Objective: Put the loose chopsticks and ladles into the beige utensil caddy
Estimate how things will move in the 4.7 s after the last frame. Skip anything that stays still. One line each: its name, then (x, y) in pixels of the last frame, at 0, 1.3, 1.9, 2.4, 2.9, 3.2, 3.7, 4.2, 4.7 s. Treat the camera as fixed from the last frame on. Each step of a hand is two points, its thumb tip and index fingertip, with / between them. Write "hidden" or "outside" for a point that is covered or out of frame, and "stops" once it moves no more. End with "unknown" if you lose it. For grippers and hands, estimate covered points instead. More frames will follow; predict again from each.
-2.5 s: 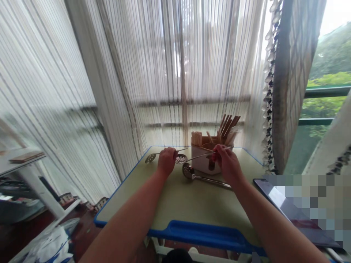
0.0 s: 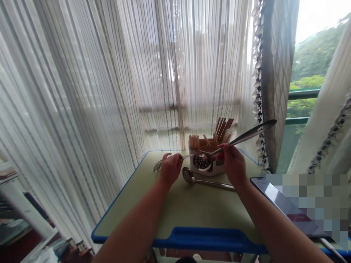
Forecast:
steel slotted ladle with oval-hole handle: (233, 142) (213, 145) (213, 142) (213, 142) (213, 142) (213, 142) (213, 142) (213, 142) hidden
steel slotted ladle with oval-hole handle: (175, 160) (176, 160) (181, 163) (194, 162) (203, 160) (205, 158) (202, 158) (228, 142) (240, 136)
left hand: (182, 159)/(181, 159) (182, 158)/(183, 159) (189, 163)/(188, 164) (190, 166)/(189, 163) (190, 172)/(184, 161) (185, 162)/(181, 157) (185, 163)/(180, 154) (188, 165)/(181, 151) (183, 162)/(182, 152)
right hand: (225, 146)/(218, 148) (212, 151)/(211, 150) (199, 165)/(198, 163) (212, 152)/(209, 151) (228, 147)/(224, 149) (233, 147)/(231, 148) (218, 149)/(216, 152) (231, 142)/(225, 142) (231, 143)/(228, 138)

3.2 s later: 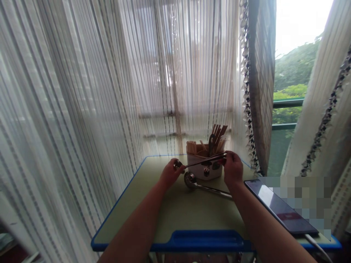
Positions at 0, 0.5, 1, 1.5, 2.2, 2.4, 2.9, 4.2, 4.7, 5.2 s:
steel slotted ladle with oval-hole handle: (202, 161) (199, 161) (222, 147) (233, 141) (218, 144) (218, 145) hidden (221, 143) stops
steel slotted ladle with long handle: (211, 190) (211, 190) (211, 190) (211, 190) (211, 190) (211, 190) (211, 190) (210, 176) (216, 164) (220, 157)
left hand: (183, 166)/(179, 161) (183, 166)/(178, 158) (186, 169)/(180, 155) (182, 166)/(180, 156) (183, 165)/(182, 158) (182, 164)/(181, 159) (182, 165)/(182, 161) (180, 163)/(179, 169) (185, 164)/(185, 170) (187, 165)/(187, 170)
right hand: (228, 151)/(226, 152) (214, 153)/(212, 156) (225, 147)/(220, 147) (225, 147)/(222, 143) (211, 151)/(212, 150) (211, 149)/(215, 152) unknown

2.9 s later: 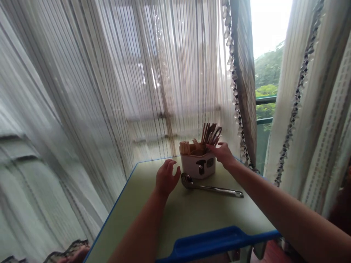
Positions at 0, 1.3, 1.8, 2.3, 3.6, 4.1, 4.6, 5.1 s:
steel slotted ladle with long handle: (211, 189) (207, 176) (212, 163) (216, 155) (204, 147) (213, 157) (236, 134) (212, 136)
left hand: (177, 167)/(176, 164) (175, 166)/(174, 173) (181, 166)/(180, 173) (182, 168)/(182, 173) (174, 162)/(176, 166) (179, 163)/(181, 168) (182, 167)/(184, 174) (183, 169)/(182, 177)

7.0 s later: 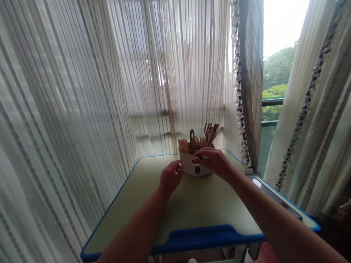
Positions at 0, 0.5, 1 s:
steel slotted ladle with long handle: (204, 157) (208, 154) (220, 152)
left hand: (182, 166)/(182, 163) (194, 139)/(191, 134) (197, 133)/(195, 136)
right hand: (195, 159)/(194, 157) (205, 160)/(198, 154) (212, 152)/(205, 148)

